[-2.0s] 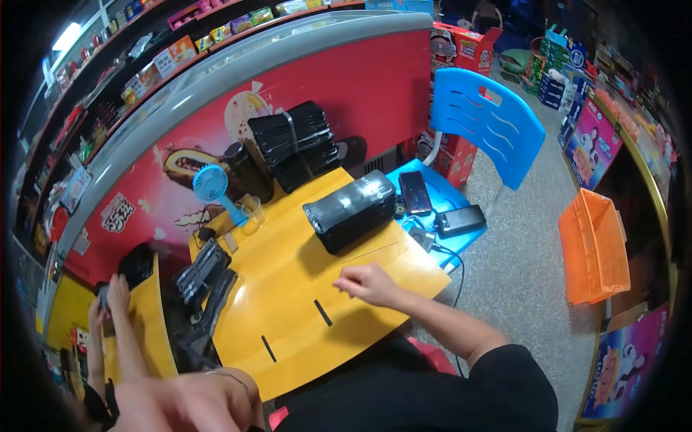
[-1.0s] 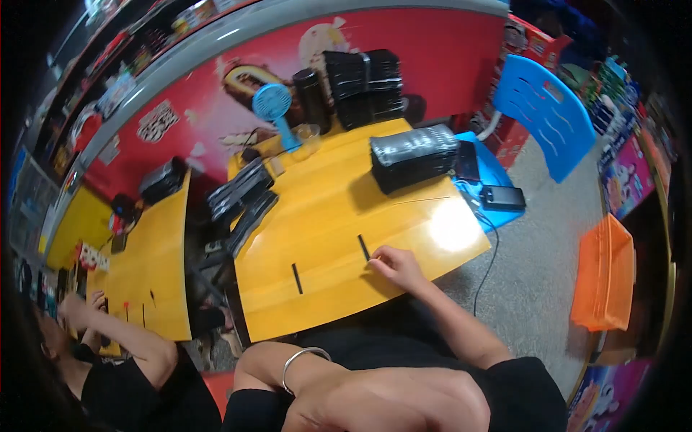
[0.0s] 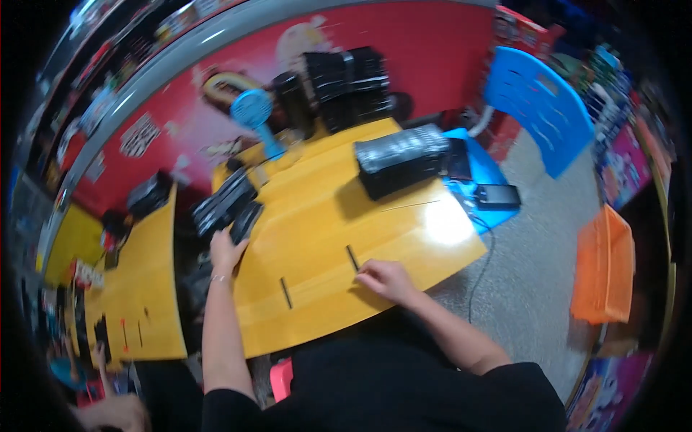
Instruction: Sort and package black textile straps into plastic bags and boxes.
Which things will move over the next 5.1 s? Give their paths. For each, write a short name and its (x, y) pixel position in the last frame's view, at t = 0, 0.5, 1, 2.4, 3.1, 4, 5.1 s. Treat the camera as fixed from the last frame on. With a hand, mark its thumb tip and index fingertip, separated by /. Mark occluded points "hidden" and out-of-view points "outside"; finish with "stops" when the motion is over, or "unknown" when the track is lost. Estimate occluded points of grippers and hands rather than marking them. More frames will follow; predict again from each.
bundle of black straps: (241, 228) (242, 240) (246, 239) (315, 246) (316, 282) (313, 290) (290, 296)
left hand: (251, 239)/(233, 227) (253, 225)/(241, 221) (236, 226)/(224, 196) (250, 222)/(259, 200) (303, 276)/(306, 264) (318, 283)/(324, 269) (292, 271)/(293, 262)
right hand: (363, 275)/(367, 271) (357, 275)/(362, 271) (269, 271)/(257, 247) (299, 260)/(310, 249) (318, 277)/(322, 262) (323, 299)/(320, 268) (306, 271)/(307, 256)

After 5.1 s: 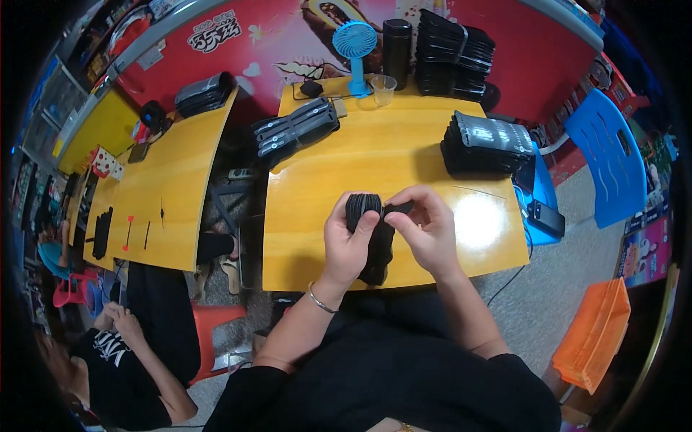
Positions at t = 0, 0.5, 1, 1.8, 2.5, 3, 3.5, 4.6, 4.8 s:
bundle of black straps: (370, 235) (295, 219) (264, 248) (331, 235) (343, 226) (354, 228) (356, 226) (405, 217) (395, 208)
thin stack of black straps: (398, 208) (420, 211) (338, 169) (307, 156) stops
left hand: (381, 210)/(377, 200) (224, 191)/(246, 178) (217, 217)/(239, 202) (321, 209)/(325, 198) (342, 207)/(327, 218) (339, 212)/(348, 225) (331, 203)/(345, 224) (370, 216)/(387, 200) (383, 215)/(392, 206)
right hand: (390, 214)/(396, 199) (485, 180)/(486, 180) (384, 138)/(388, 140) (330, 219)/(331, 193) (341, 215)/(337, 189) (352, 226)/(341, 201) (355, 226)/(349, 204) (449, 175)/(443, 144) (406, 186)/(411, 154)

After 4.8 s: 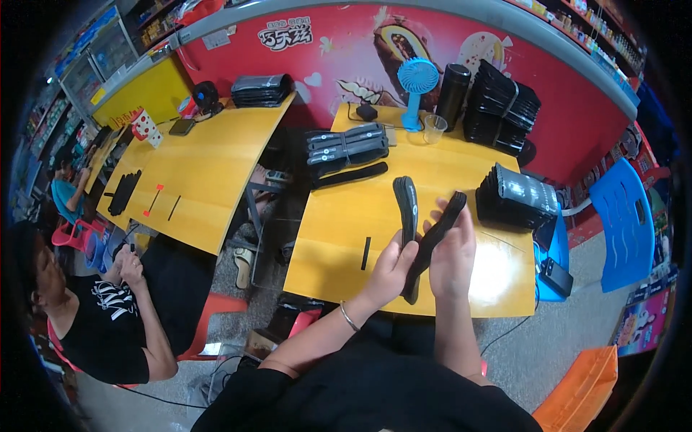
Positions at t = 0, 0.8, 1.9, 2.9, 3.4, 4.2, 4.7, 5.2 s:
bundle of black straps: (432, 238) (492, 256) (428, 263) (362, 225) (354, 225) (352, 224) (408, 217) hidden
stack of black straps: (409, 225) (323, 139) (341, 132) stops
left hand: (419, 241)/(427, 236) (323, 144)/(319, 136) (398, 278)/(413, 288) (373, 258)/(380, 233) (379, 264)/(377, 235) (385, 259)/(383, 235) (392, 245)/(390, 224) (491, 212)/(490, 152)
right hand: (447, 220)/(456, 192) (493, 250)/(497, 227) (421, 288)/(411, 262) (475, 264)/(477, 248) (470, 264)/(466, 255) (467, 254)/(463, 245) (505, 214)/(511, 205) (503, 179)/(504, 152)

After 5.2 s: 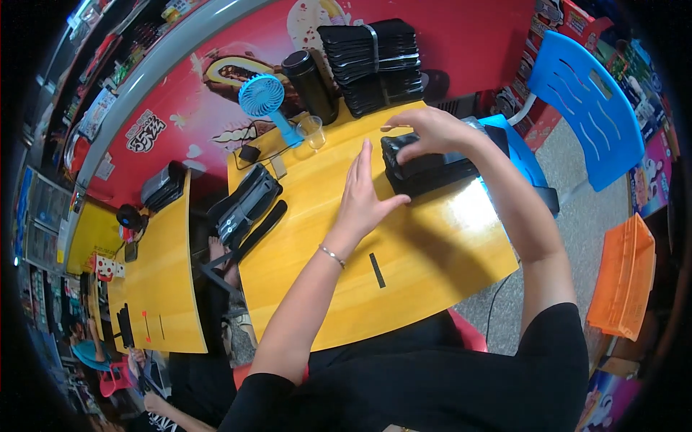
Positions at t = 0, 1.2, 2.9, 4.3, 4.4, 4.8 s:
bundle of black straps: hidden hidden (253, 292) (268, 358) stops
left hand: (408, 199)/(369, 139) (402, 189)/(366, 137) (293, 304)/(286, 280) (306, 312)/(282, 308) stops
right hand: (405, 155)/(392, 122) (409, 143)/(405, 120) (332, 310)/(317, 293) (328, 318)/(312, 296) (326, 313)/(309, 294) (322, 309)/(306, 298)

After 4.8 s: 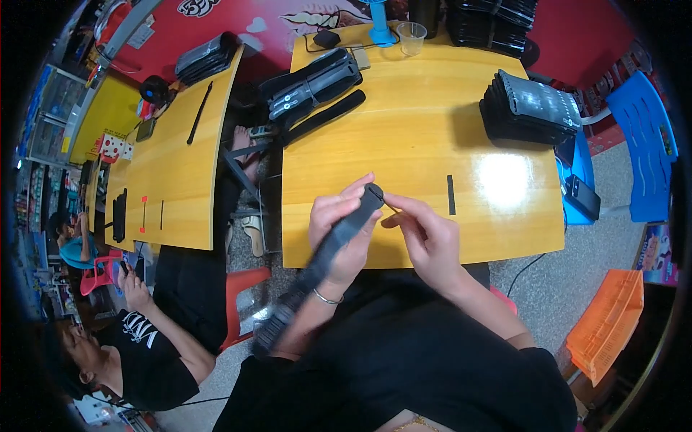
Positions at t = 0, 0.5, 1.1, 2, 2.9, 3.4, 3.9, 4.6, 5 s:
bundle of black straps: (321, 262) (330, 266) (301, 183) (327, 175) (345, 187) (347, 194) (389, 210) (273, 215) (312, 186)
single black strap: hidden hidden hidden hidden hidden hidden (433, 185) (439, 101) (467, 117)
wooden toothpick: (394, 210) (388, 198) (374, 203) (387, 205) (405, 235) (395, 223) hidden hidden (471, 160)
left hand: (384, 208)/(361, 199) (392, 211)/(365, 197) (373, 203)/(357, 173) (378, 231)/(379, 199) (382, 234)/(386, 213) (373, 210)/(383, 195) (357, 265)/(370, 256) (313, 242)/(324, 225) (357, 217)/(363, 190)
right hand: (404, 214)/(391, 193) (401, 210)/(395, 185) (398, 207)/(390, 195) (414, 198)/(402, 192) (397, 246)/(392, 231) (398, 220)/(395, 215) (477, 146)/(478, 150) (476, 119)/(478, 120) (476, 160)/(480, 156)

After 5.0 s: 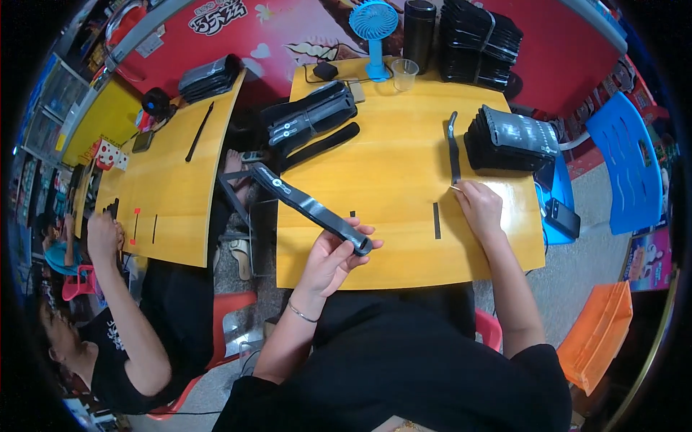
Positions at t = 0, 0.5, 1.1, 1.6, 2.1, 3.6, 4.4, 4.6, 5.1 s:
bundle of black straps: (311, 210) (316, 207) (301, 237) (298, 267) (294, 266) (311, 189) (358, 211) (355, 209) (397, 211)
wooden toothpick: (456, 189) (432, 205) (386, 233) (378, 231) (366, 222) (381, 242) (388, 238) (386, 235) hidden
left hand: (352, 240)/(358, 216) (375, 229)/(372, 204) (376, 232)/(362, 207) (374, 230)/(355, 211) (370, 230)/(352, 208) (362, 244)/(363, 219) (366, 235)/(386, 230) (374, 235)/(390, 231) (381, 264)/(383, 271)
right hand: (461, 189)/(464, 185) (432, 227)/(418, 210) (404, 242)/(390, 215) (386, 236)/(375, 209) (378, 231)/(371, 210) (397, 242)/(388, 220) (387, 238)/(377, 234) (388, 235)/(380, 230) (436, 187)/(429, 186)

